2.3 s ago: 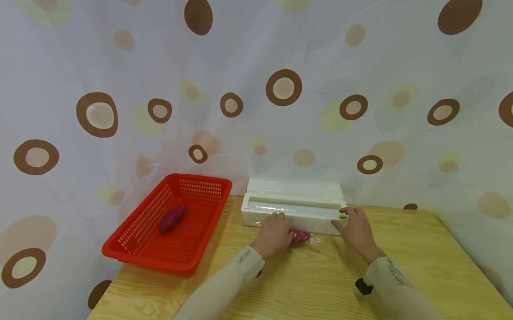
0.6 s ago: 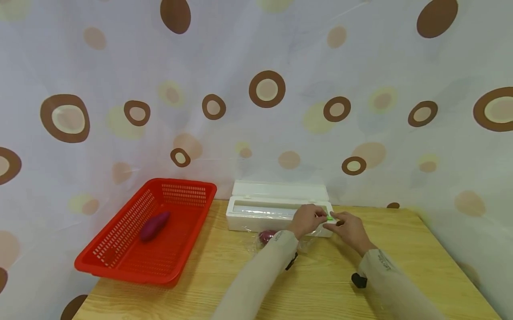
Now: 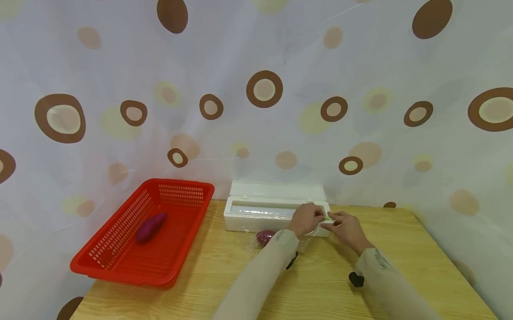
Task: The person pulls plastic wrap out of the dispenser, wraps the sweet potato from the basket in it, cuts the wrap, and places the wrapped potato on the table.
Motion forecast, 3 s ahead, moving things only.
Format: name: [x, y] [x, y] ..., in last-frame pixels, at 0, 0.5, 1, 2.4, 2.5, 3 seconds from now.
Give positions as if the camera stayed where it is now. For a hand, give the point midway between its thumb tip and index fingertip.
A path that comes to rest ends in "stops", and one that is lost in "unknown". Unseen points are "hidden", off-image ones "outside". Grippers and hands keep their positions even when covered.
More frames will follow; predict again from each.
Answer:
green cutter slider: [323, 218] [319, 218] [310, 217] hidden hidden hidden
left hand: [327, 216] [321, 216] [308, 212] unknown

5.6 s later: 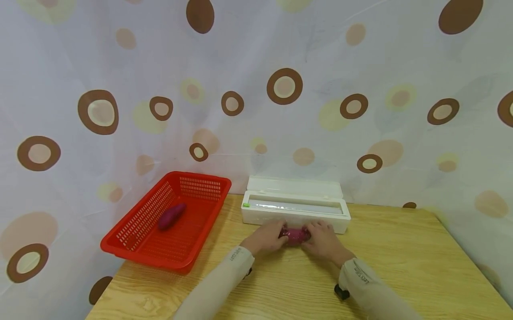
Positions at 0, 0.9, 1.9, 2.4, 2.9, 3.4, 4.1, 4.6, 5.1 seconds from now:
left hand: [293, 231] [290, 230] [286, 231] [287, 230] [288, 229] [289, 225] stops
right hand: [306, 234] [305, 233] [305, 234] [308, 235] [309, 230] [310, 225] stops

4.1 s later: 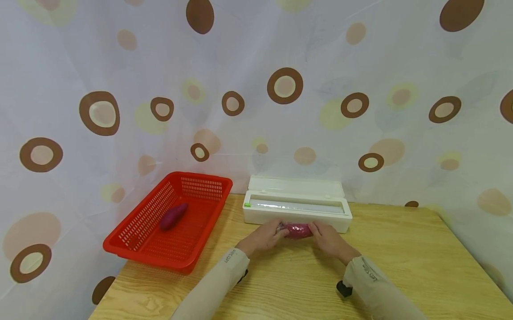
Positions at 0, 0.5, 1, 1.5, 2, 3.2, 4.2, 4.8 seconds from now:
purple sweet potato in plastic wrap: [296, 230] [295, 227] [294, 226] [293, 227] [294, 230] [295, 233] [347, 241] [369, 239]
left hand: [292, 225] [288, 221] [291, 222] [288, 221] [290, 227] [289, 230] [336, 242] [356, 241]
right hand: [313, 224] [312, 223] [313, 224] [312, 223] [315, 228] [309, 234] [361, 235] [383, 227]

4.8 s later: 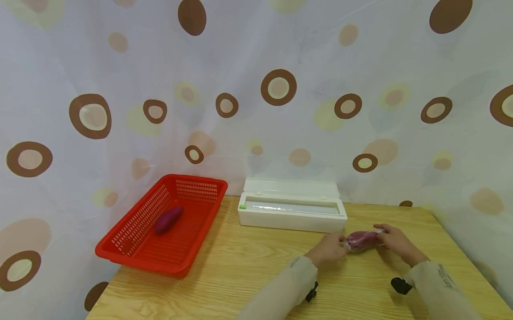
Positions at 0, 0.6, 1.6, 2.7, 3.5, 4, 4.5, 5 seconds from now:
left hand: [351, 241] [352, 241] [299, 210] [276, 205] [276, 205] [276, 203] stops
right hand: [377, 227] [381, 224] [344, 209] [313, 207] [314, 209] [315, 203] [317, 204] [320, 202]

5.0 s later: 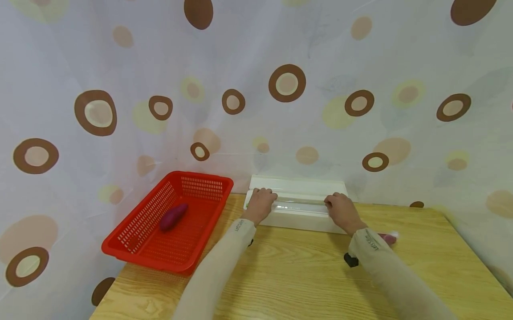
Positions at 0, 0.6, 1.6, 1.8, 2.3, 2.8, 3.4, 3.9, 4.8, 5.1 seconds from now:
clear plastic wrap sheet: [300, 204] [297, 203] [297, 198] [297, 197] [298, 193] [299, 191] [300, 187] stops
left hand: [279, 199] [271, 200] [272, 190] [272, 186] [274, 179] [273, 173] [273, 167] [273, 162] [272, 157] [271, 162]
right hand: [328, 202] [329, 202] [332, 193] [332, 189] [333, 183] [335, 178] [337, 171] [340, 166] [345, 159] [347, 166]

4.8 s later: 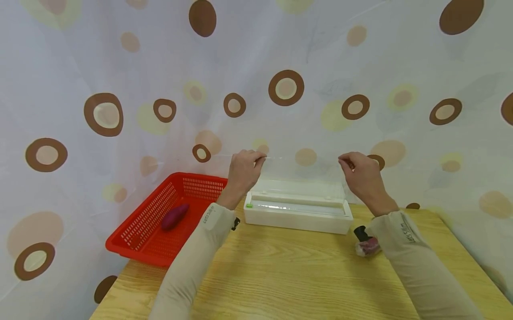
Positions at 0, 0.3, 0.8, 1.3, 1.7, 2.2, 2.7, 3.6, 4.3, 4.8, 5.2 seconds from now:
clear plastic wrap sheet: [300, 182] [300, 184] [300, 196] [297, 232] [295, 243] [294, 247] [295, 250] [294, 255] stops
left hand: [272, 158] [270, 163] [265, 190] [263, 240] [261, 270] [258, 277] [257, 280] [257, 284] [231, 204] [210, 199] [200, 204]
right hand: [342, 160] [343, 167] [346, 195] [342, 250] [333, 283] [329, 294] [329, 297] [333, 295] stops

